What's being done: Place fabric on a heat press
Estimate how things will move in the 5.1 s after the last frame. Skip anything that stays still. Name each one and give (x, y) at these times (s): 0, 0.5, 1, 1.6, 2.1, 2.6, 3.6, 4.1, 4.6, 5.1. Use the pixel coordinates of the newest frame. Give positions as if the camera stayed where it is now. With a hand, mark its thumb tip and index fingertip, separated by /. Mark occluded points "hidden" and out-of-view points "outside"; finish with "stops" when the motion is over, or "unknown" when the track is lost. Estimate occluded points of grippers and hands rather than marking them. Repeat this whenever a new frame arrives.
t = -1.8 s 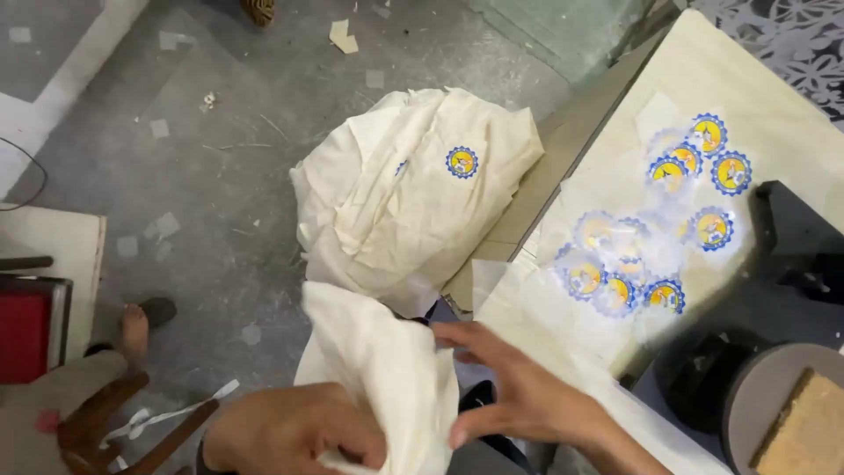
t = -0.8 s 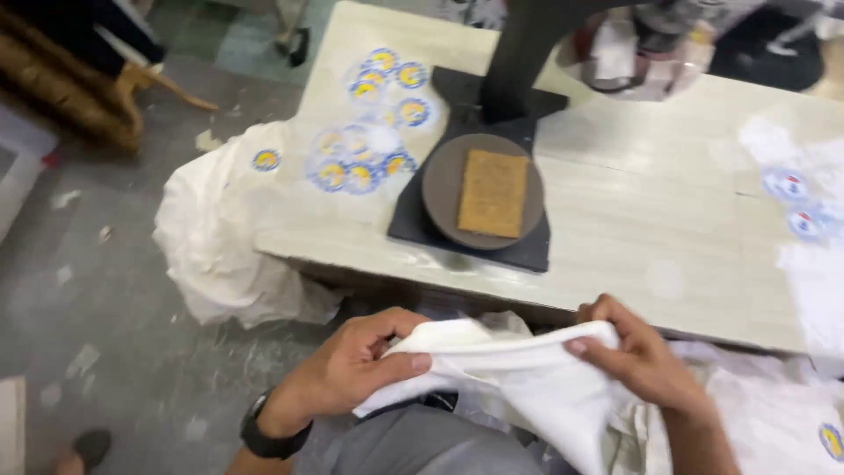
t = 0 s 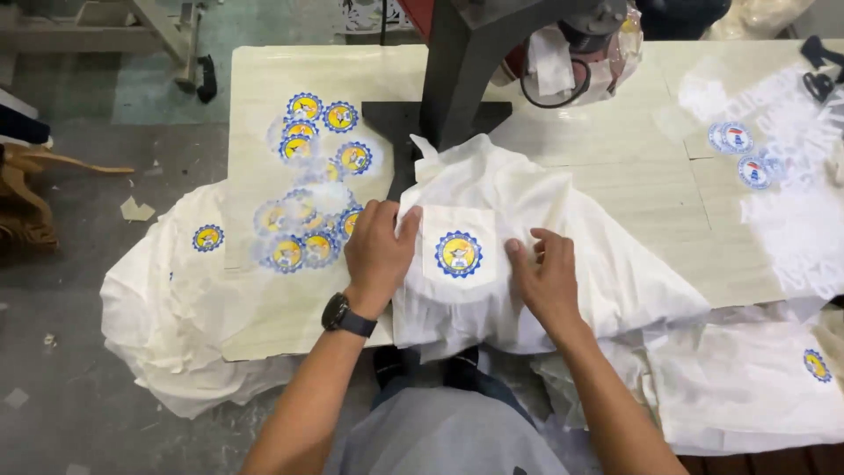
white shirt with pocket logo: (521, 257) (553, 240) (541, 242) (551, 246) (542, 250) (545, 249) (555, 244) (630, 325) stops
red and black heat press swing head with lever: (541, 29) (541, 29) (541, 29) (541, 29) (541, 29) (541, 29) outside (580, 93) (513, 160) (522, 154)
left hand: (416, 210)/(403, 221) (416, 189)/(394, 168) (466, 212)/(471, 204) (479, 215)/(475, 215) (384, 194)/(397, 181) (443, 254)/(432, 213) (499, 256)/(472, 207) outside outside (567, 290)/(507, 327)
right hand: (509, 238)/(530, 233) (520, 204)/(536, 184) (492, 198)/(476, 192) (492, 201)/(485, 195) (485, 206)/(475, 199) (475, 238)/(466, 224) outside outside outside (533, 290)/(515, 343)

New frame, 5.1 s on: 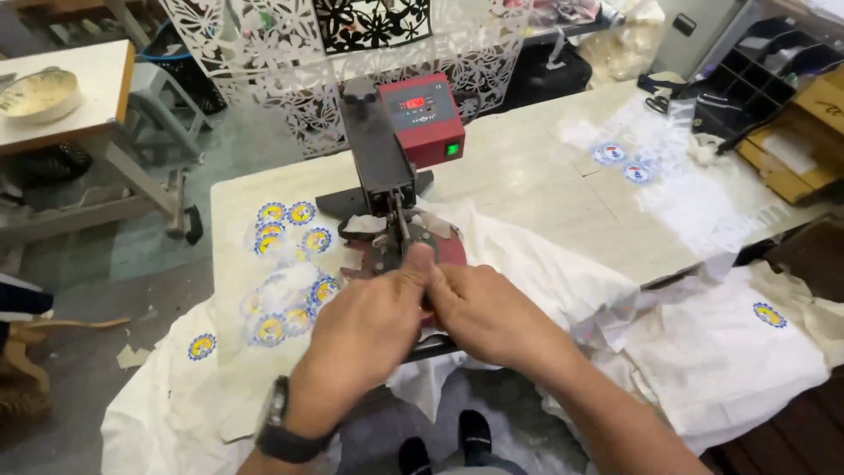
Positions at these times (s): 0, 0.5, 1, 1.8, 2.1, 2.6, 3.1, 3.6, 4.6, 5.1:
left hand: (428, 249)/(426, 310) (412, 277)/(405, 297) (411, 268)/(399, 293) (410, 262)/(397, 289) (412, 266)/(403, 292) (407, 263)/(406, 298) (409, 262)/(406, 296) (410, 260)/(407, 296) (413, 268)/(405, 297) (409, 267)/(402, 300)
right hand: (416, 262)/(430, 318) (415, 273)/(424, 294) (446, 165)/(454, 174) (433, 187)/(444, 195) (419, 278)/(425, 280) (413, 278)/(431, 294) (418, 272)/(433, 292) stops

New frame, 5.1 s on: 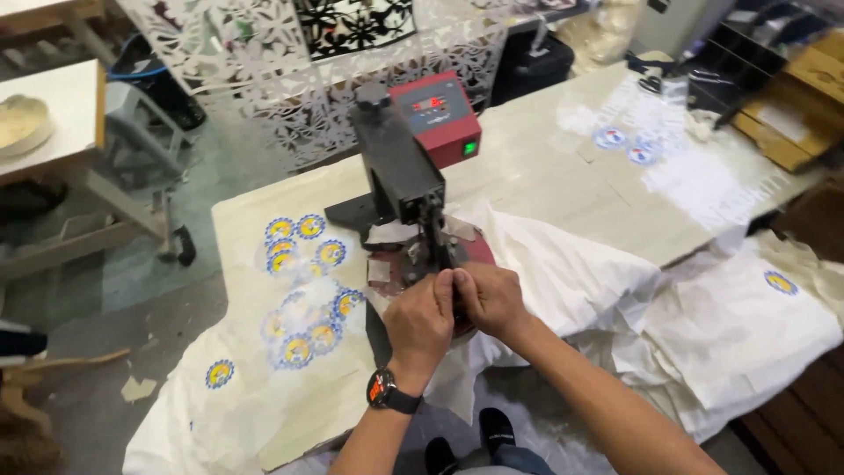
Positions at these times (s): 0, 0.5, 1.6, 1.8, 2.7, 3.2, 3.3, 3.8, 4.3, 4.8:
white shirt with pocket logo: (541, 274) (541, 274) (541, 274) (541, 274) (541, 274) (541, 274) (541, 274) (541, 274) (502, 258) (498, 278)
red and black heat press swing head with lever: (415, 187) (410, 187) (394, 197) (402, 195) (426, 187) (414, 198) (415, 199) (444, 201) (406, 153) (369, 107)
left hand: (449, 269)/(443, 304) (446, 273)/(440, 301) (439, 278)/(435, 307) (447, 276)/(440, 306) (501, 310)/(453, 256) (349, 58)/(346, 57) (339, 49)/(349, 59) (346, 234)/(349, 243) (397, 247)/(366, 269) (406, 224)/(400, 252)
right hand: (455, 272)/(468, 296) (467, 174)/(475, 176) (447, 127)/(441, 115) (445, 163)/(448, 159) (523, 245)/(498, 203) (333, 43)/(361, 33) (319, 58)/(363, 47) (392, 118)/(376, 52) unknown

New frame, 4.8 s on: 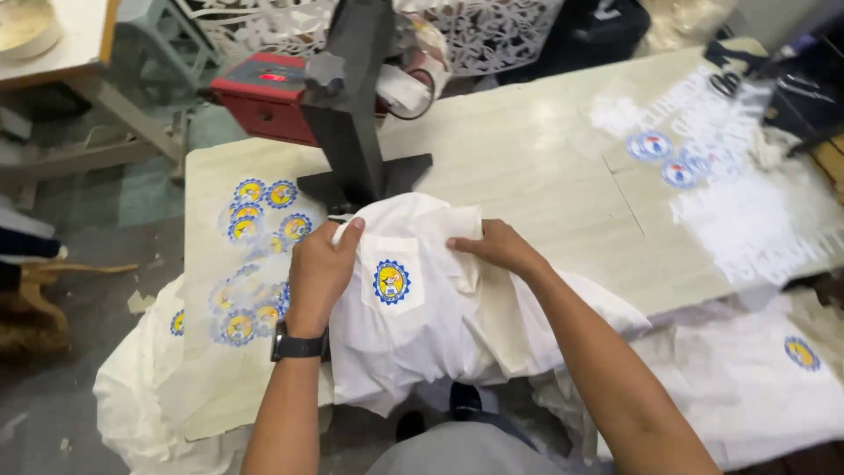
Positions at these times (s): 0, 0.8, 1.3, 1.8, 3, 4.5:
white shirt with pocket logo: (442, 303) (665, 361) (726, 378) (702, 389) hidden hidden
white shirt with pocket logo: (145, 376) (145, 376) (145, 376) (145, 376) (145, 376) (31, 445)
left hand: (357, 222)/(351, 248) (609, 275)/(591, 284) (843, 344)/outside (720, 374)/(712, 314) (273, 345)/(273, 337) outside
right hand: (442, 244)/(465, 236) outside/(796, 327) outside (791, 356)/(786, 357) (379, 373)/(394, 379) (74, 343)/(121, 313)

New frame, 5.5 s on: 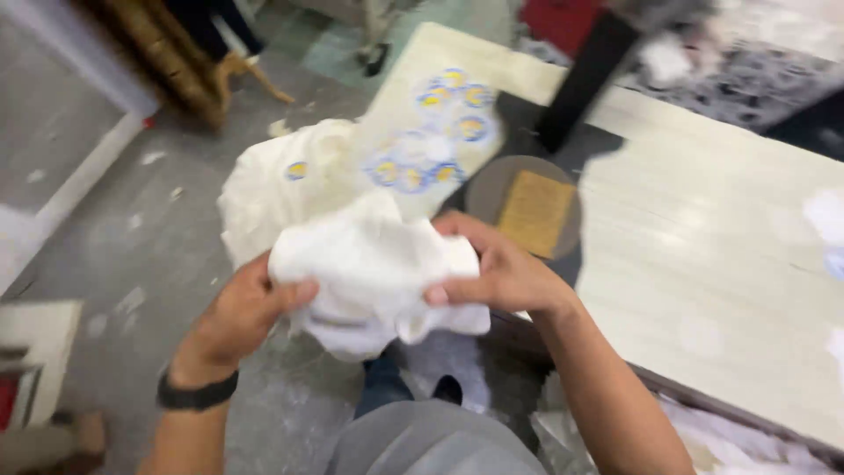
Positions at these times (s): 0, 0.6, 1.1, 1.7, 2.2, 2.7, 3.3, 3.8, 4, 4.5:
white shirt with pocket logo: (380, 274) (558, 287) (583, 216) (586, 218) (605, 213) (604, 216) (595, 210) (604, 204) (592, 202) (634, 235)
red and black heat press swing head with lever: (633, 24) (633, 24) (633, 24) (633, 24) (633, 24) (633, 24) (633, 24) (633, 24) (632, 8) (688, 42)
left hand: (319, 290)/(324, 253) (452, 277)/(457, 258) (529, 154)/(515, 134) (516, 159)/(508, 158) (563, 203)/(568, 194) (505, 185)/(501, 187) (521, 207)/(528, 180) (589, 220)/(590, 181) (595, 225)/(587, 188) (579, 139)/(587, 132)
right hand: (431, 297)/(426, 243) (613, 300)/(621, 276) (672, 154)/(723, 139) (585, 257)/(595, 268) (582, 192)/(566, 177) (580, 195)/(567, 178) (540, 223)/(540, 194) outside outside outside

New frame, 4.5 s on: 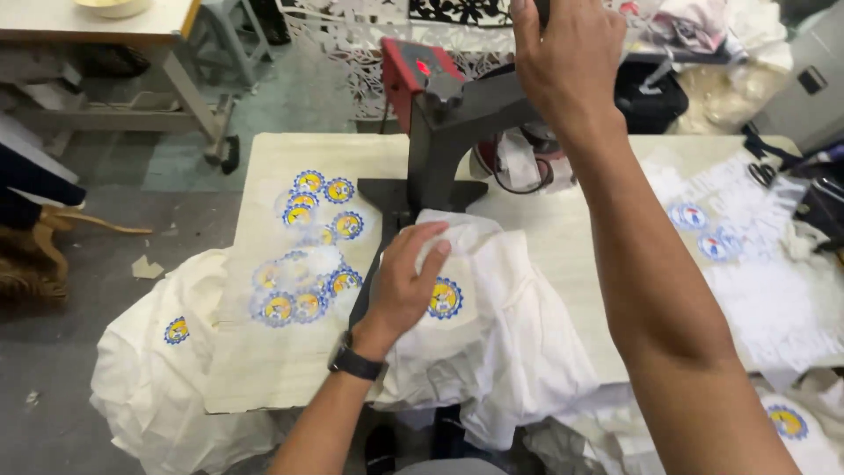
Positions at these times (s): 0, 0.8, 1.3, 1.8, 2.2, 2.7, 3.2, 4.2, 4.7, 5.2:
red and black heat press swing head with lever: (494, 103) (449, 184) (452, 205) (446, 192) (442, 196) (445, 197) (446, 198) (439, 192) (434, 194) (435, 203)
left hand: (444, 245)/(448, 226) (410, 88)/(435, 93) (328, 239)/(450, 281) (451, 340)/(436, 372) (443, 307)/(426, 322) (443, 308)/(421, 327) (443, 309)/(421, 328) (447, 302)/(428, 327) (446, 309)/(438, 319) (444, 320)/(428, 328)
right hand: (524, 3)/outside (495, 34)/(519, 78) (630, 342)/(484, 284) (464, 337)/(462, 380) (457, 311)/(453, 322) (530, 148)/(518, 122) (506, 159)/(506, 151) (447, 311)/(460, 323) stops

